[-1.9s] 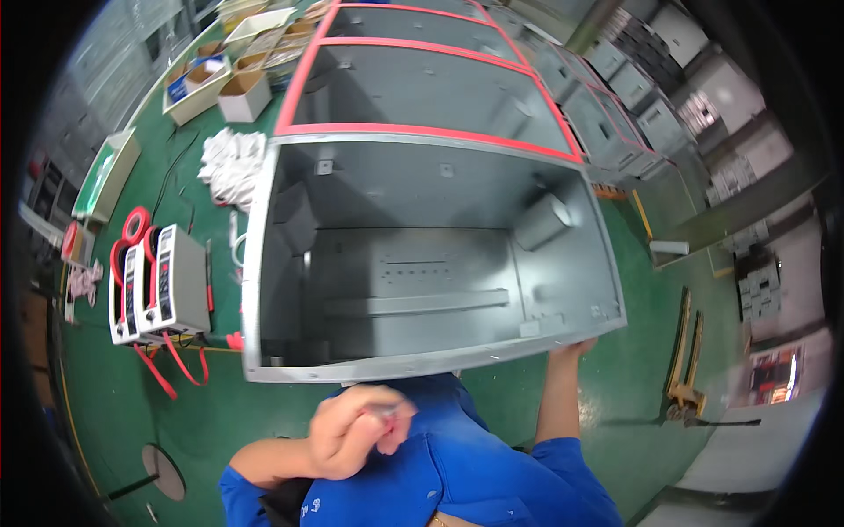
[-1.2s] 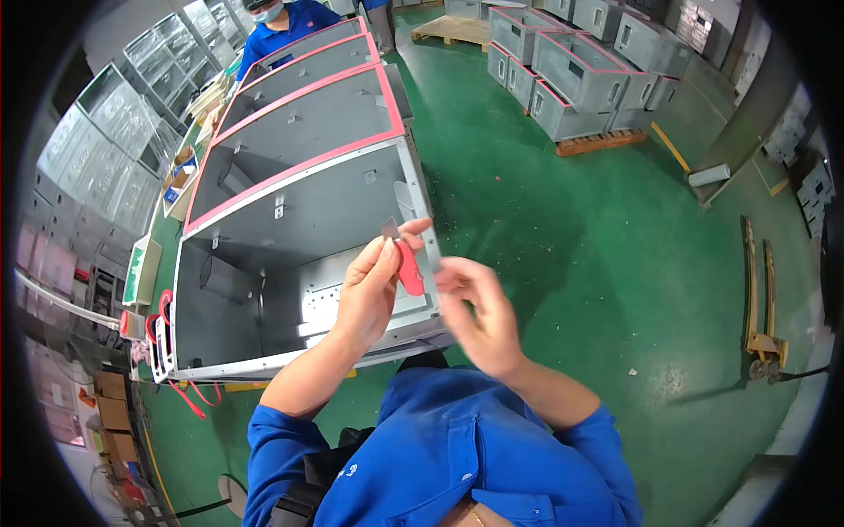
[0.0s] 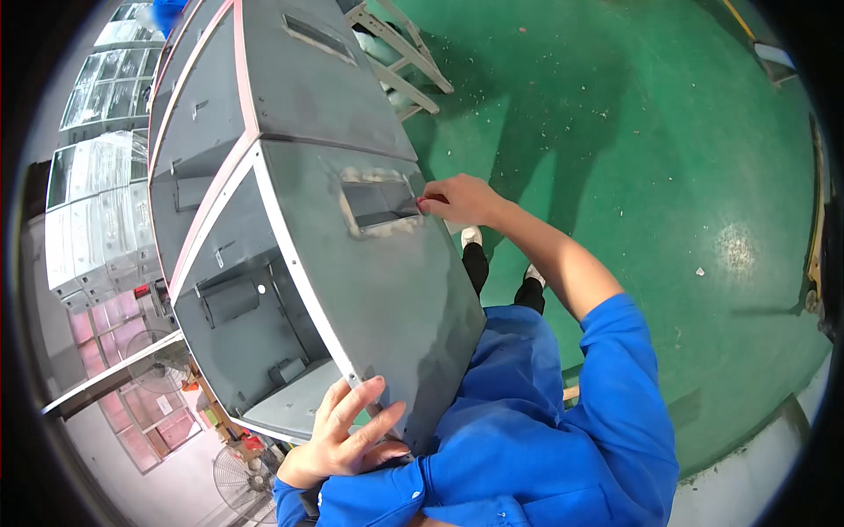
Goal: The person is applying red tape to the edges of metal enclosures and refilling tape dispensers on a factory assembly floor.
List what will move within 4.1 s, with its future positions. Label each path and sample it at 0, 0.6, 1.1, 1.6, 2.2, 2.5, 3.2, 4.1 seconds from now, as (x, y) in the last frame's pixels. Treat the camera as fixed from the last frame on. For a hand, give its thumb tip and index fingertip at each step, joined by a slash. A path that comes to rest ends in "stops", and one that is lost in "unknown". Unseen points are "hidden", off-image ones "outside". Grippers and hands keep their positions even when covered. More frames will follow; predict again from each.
left hand: (409, 447)/(397, 406) (415, 456)/(403, 417) (415, 457)/(405, 419) (414, 458)/(403, 420) (416, 458)/(407, 423) stops

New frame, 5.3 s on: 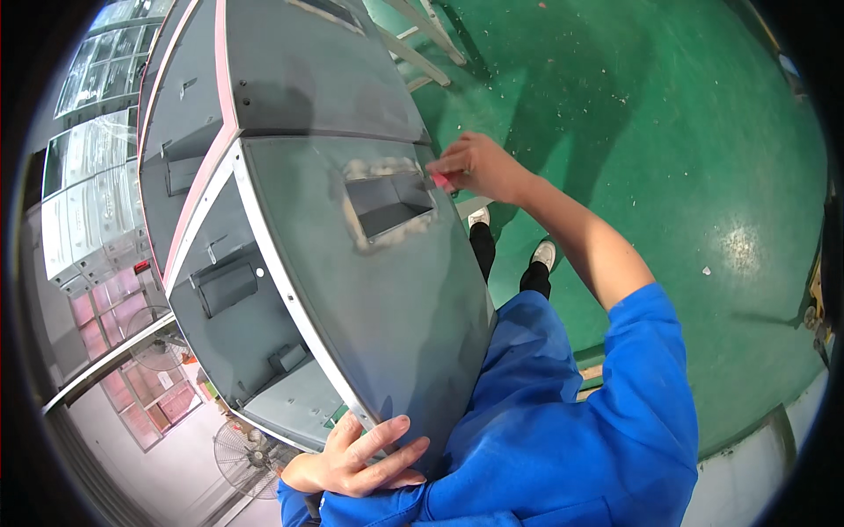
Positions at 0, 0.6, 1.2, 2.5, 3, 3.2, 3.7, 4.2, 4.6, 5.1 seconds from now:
gray metal enclosure: (323, 290) (321, 296) (303, 310) (282, 314) (287, 322) (288, 326) (285, 324) stops
red utility knife: (440, 180) (435, 177) (393, 175) (404, 173) (368, 167) (365, 177) (370, 177) (375, 178) (379, 178) (442, 206)
left hand: (424, 476)/(418, 445) (423, 470)/(417, 442) (423, 468)/(418, 438) (424, 464)/(424, 441) stops
right hand: (448, 187)/(430, 175) (446, 185)/(429, 172) (409, 176)/(401, 171) (402, 176)/(415, 167) (373, 169)/(390, 157) (375, 176)/(392, 166) (441, 226)/(426, 217) (427, 237)/(411, 223) (395, 181)/(385, 177) (444, 211)/(457, 210)

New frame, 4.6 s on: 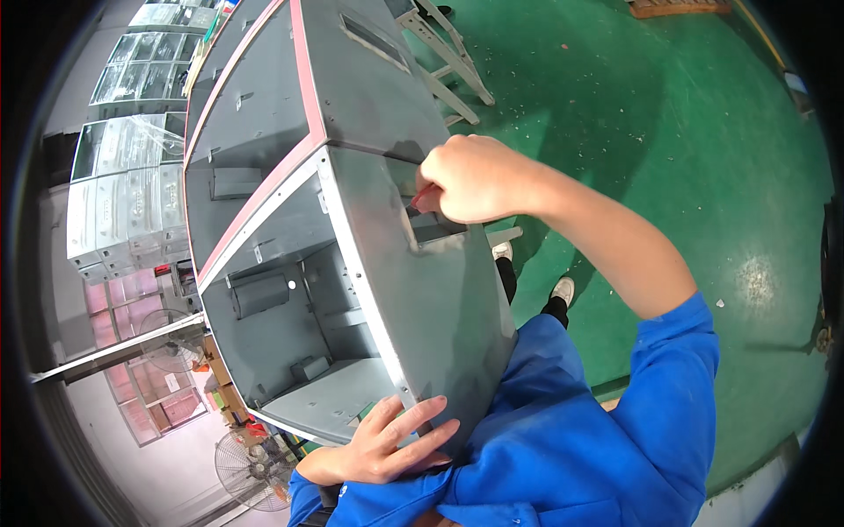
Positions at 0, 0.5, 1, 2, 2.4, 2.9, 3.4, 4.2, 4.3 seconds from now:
gray metal enclosure: (353, 292) (353, 291) (335, 302) (373, 240) (401, 244) (371, 151) (315, 180) (313, 167) (313, 167)
red utility knife: (422, 200) (472, 231) (459, 234) hidden hidden hidden (430, 284) (278, 312) (278, 312)
left hand: (445, 452)/(450, 426) (444, 452)/(451, 427) (449, 454)/(450, 431) (265, 407)/(259, 386) (287, 404)/(285, 376) (235, 307)/(234, 293) (263, 316)/(251, 312) (277, 366)/(281, 365) (280, 373)/(284, 372)
right hand: (439, 201)/(430, 198) (475, 233)/(486, 234) (460, 243)/(453, 231) (580, 339)/(585, 300) (576, 329)/(582, 295) (548, 181)/(550, 157) (441, 267)/(447, 267) (317, 309)/(321, 309) (315, 309)/(320, 310)

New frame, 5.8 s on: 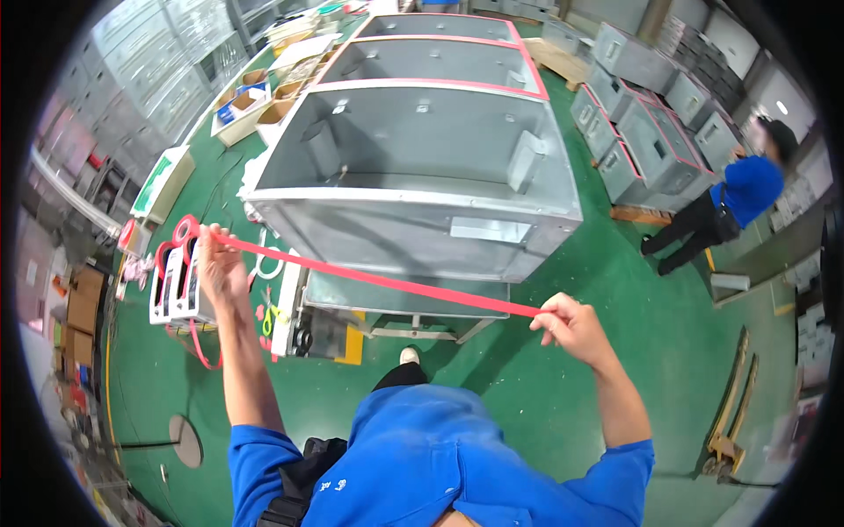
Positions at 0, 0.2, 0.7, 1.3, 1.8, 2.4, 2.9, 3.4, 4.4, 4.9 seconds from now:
red tape strip: (376, 279) (398, 217) (419, 176) (438, 199) (438, 207) (437, 207) (437, 207) (432, 210) (408, 207) (405, 208)
left hand: (203, 232)/(206, 226) (208, 186)/(209, 183) (223, 170)/(226, 168) (237, 182)/(236, 188) (234, 188)/(234, 191) (230, 190)/(232, 191) (229, 190)/(231, 190) (227, 195)/(231, 194) (243, 197)/(240, 201) (244, 199)/(242, 202)
right hand: (544, 314)/(544, 313) (582, 260)/(579, 259) (585, 202)/(590, 205) (579, 211)/(583, 217) (577, 218)/(579, 222) (578, 219)/(579, 221) (578, 219)/(579, 221) (580, 217)/(584, 211) (585, 217)/(586, 218) (585, 217)/(586, 220)

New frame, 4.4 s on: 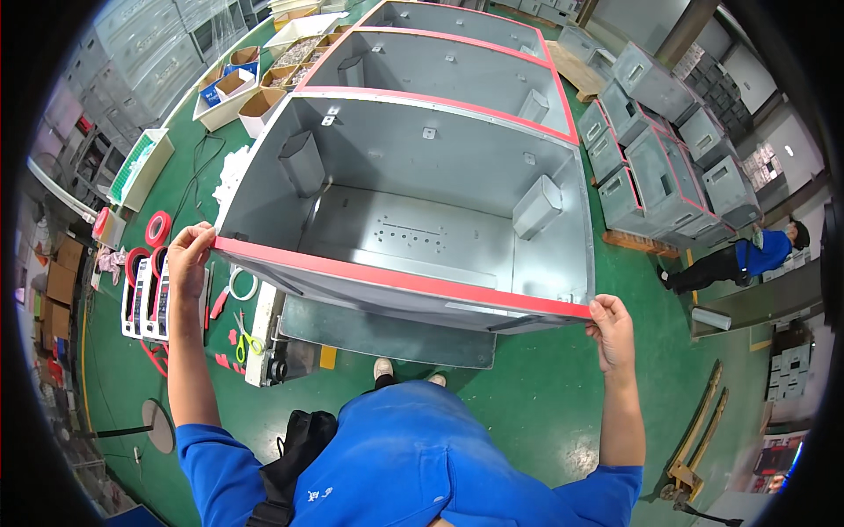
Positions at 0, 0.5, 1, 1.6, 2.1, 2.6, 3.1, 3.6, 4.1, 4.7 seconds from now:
gray metal enclosure: (409, 217) (409, 217) (409, 217) (409, 217) (409, 217) (409, 217) (409, 217) (409, 217) (420, 222) (428, 279)
red tape strip: (398, 279) (397, 278) (391, 267) (403, 250) (409, 244) (410, 244) (410, 244) (411, 272) (415, 274) (474, 363)
left hand: (208, 231)/(205, 235) (209, 234)/(207, 238) (214, 234)/(211, 240) (223, 230)/(221, 235) (225, 229)/(225, 231) (228, 230)/(228, 234) (213, 237)/(212, 225) (219, 256)/(227, 235) (224, 220)/(242, 220) (304, 452)/(310, 396)
right hand: (593, 303)/(594, 300) (594, 302)/(593, 301) (504, 320)/(517, 288) (458, 314)/(465, 279) (462, 312)/(466, 278) (465, 311)/(468, 277) (393, 304)/(391, 269) (246, 284)/(240, 249) (589, 317)/(604, 302) (605, 326)/(612, 304)

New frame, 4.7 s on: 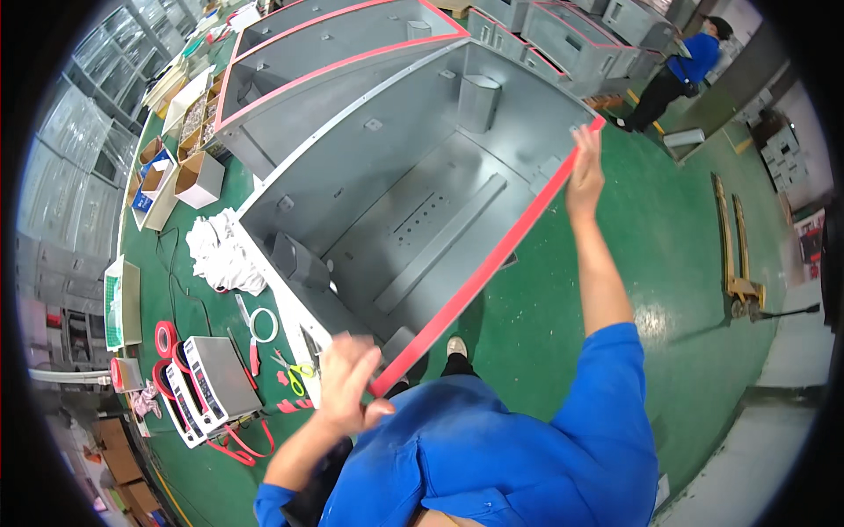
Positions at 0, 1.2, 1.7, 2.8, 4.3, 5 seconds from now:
gray metal enclosure: (415, 211) (533, 265) (430, 225) (385, 205) stops
red tape strip: (498, 257) (623, 201) (426, 113) (331, 104) stops
red tape strip: (229, 453) (229, 453) (229, 453) (231, 449) (455, 429) (416, 263)
left hand: (399, 410)/(372, 350) (424, 286)/(420, 245) (434, 350)/(392, 342) (223, 443)/(226, 444) (368, 460)/(366, 453) (217, 367)/(222, 369)
right hand: (583, 150)/(577, 132) (547, 355)/(531, 349) (547, 274)/(535, 280) (442, 313)/(438, 324) (573, 362)/(564, 341) (601, 165)/(604, 164)

